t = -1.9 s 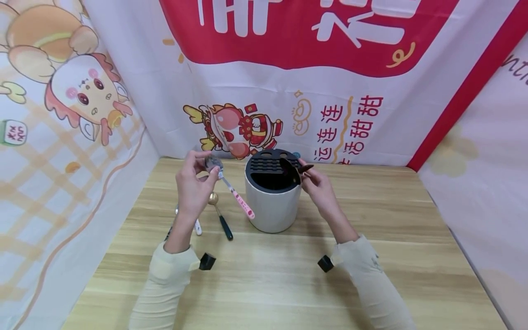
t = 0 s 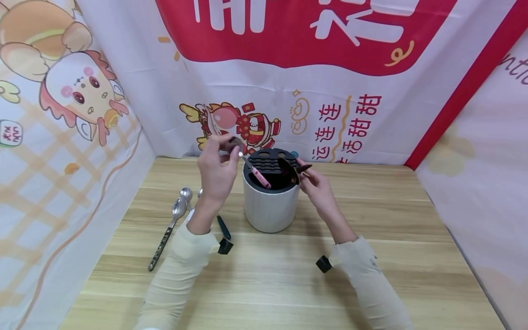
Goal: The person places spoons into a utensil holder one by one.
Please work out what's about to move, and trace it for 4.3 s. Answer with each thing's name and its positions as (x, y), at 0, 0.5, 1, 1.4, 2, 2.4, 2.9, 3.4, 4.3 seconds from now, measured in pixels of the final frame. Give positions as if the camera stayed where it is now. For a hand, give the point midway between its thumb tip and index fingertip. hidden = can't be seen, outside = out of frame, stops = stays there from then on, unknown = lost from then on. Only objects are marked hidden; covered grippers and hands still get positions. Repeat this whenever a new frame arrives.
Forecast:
steel spoon with pink handle: (251, 166) (257, 177) hidden hidden hidden hidden hidden hidden hidden
left hand: (232, 142) (250, 155) (256, 161) (257, 165) (251, 164) (235, 162) (213, 176) (208, 192) (209, 195)

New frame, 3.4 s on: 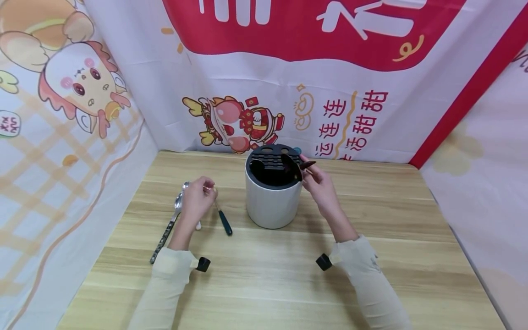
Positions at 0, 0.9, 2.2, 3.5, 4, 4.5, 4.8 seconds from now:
gold spoon with dark green handle: (220, 212) (222, 209) (221, 222) (226, 225) (225, 227) (227, 227) (233, 221)
left hand: (210, 187) (211, 190) (215, 195) (219, 189) (221, 184) (218, 180) (217, 176)

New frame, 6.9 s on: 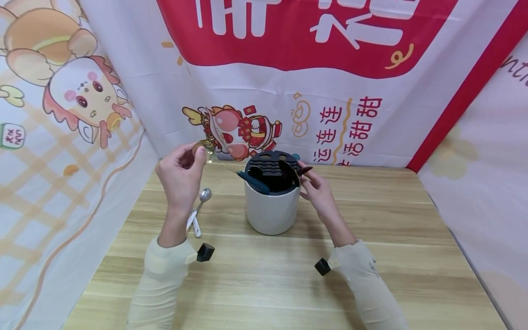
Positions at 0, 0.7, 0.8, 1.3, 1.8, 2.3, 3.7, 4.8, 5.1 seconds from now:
gold spoon with dark green handle: (233, 171) (245, 171) (246, 171) (253, 178) (258, 180) hidden hidden hidden hidden
left hand: (199, 146) (222, 148) (227, 149) (239, 155) (252, 161) (259, 168) (198, 185) (191, 209) (191, 212)

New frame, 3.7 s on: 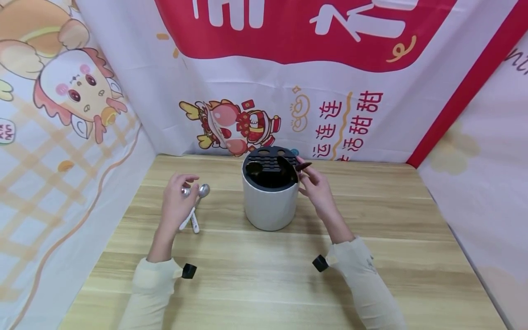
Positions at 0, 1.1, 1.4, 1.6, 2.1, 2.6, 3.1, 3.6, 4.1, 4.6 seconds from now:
small steel spoon with white handle: (194, 208) (194, 208) (194, 207) (195, 207) (195, 207) (196, 202) (201, 199) (205, 194) (212, 193) (214, 191)
left hand: (195, 182) (189, 206) (189, 208) (189, 209) (189, 208) (194, 204) (202, 200) (206, 194) (211, 192) (213, 188)

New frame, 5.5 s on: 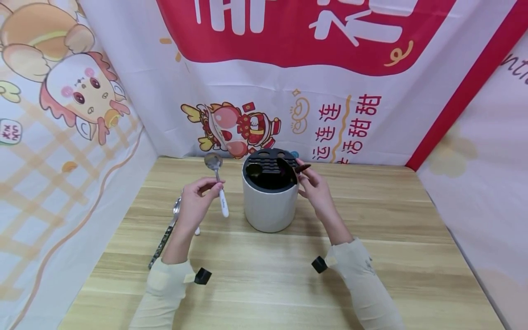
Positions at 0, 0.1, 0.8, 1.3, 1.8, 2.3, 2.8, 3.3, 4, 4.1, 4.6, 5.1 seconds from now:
small steel spoon with white handle: (220, 185) (220, 183) (234, 170) (241, 160) (249, 155) (259, 169) (263, 179) hidden hidden hidden hidden hidden
left hand: (219, 182) (220, 180) (232, 163) (236, 150) (241, 143) (252, 151) (260, 161) (260, 161) (250, 162) (242, 162) (207, 176) (188, 187)

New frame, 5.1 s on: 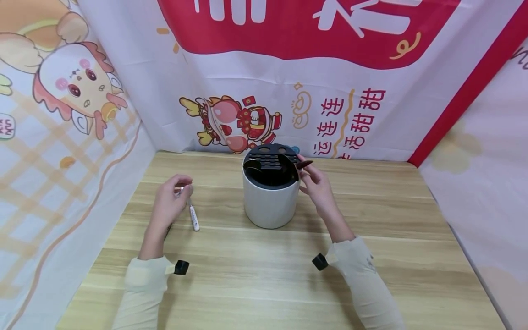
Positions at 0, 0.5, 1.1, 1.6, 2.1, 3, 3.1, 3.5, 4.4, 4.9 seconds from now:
large steel spoon with black patterned handle: (167, 231) (167, 231) (167, 228) (168, 229) (169, 230) (182, 219) (183, 217) (189, 215) (202, 209) (210, 204)
left hand: (187, 183) (177, 197) (170, 213) (170, 220) (171, 220) (182, 205) (183, 204) (188, 201) (201, 194) (208, 185)

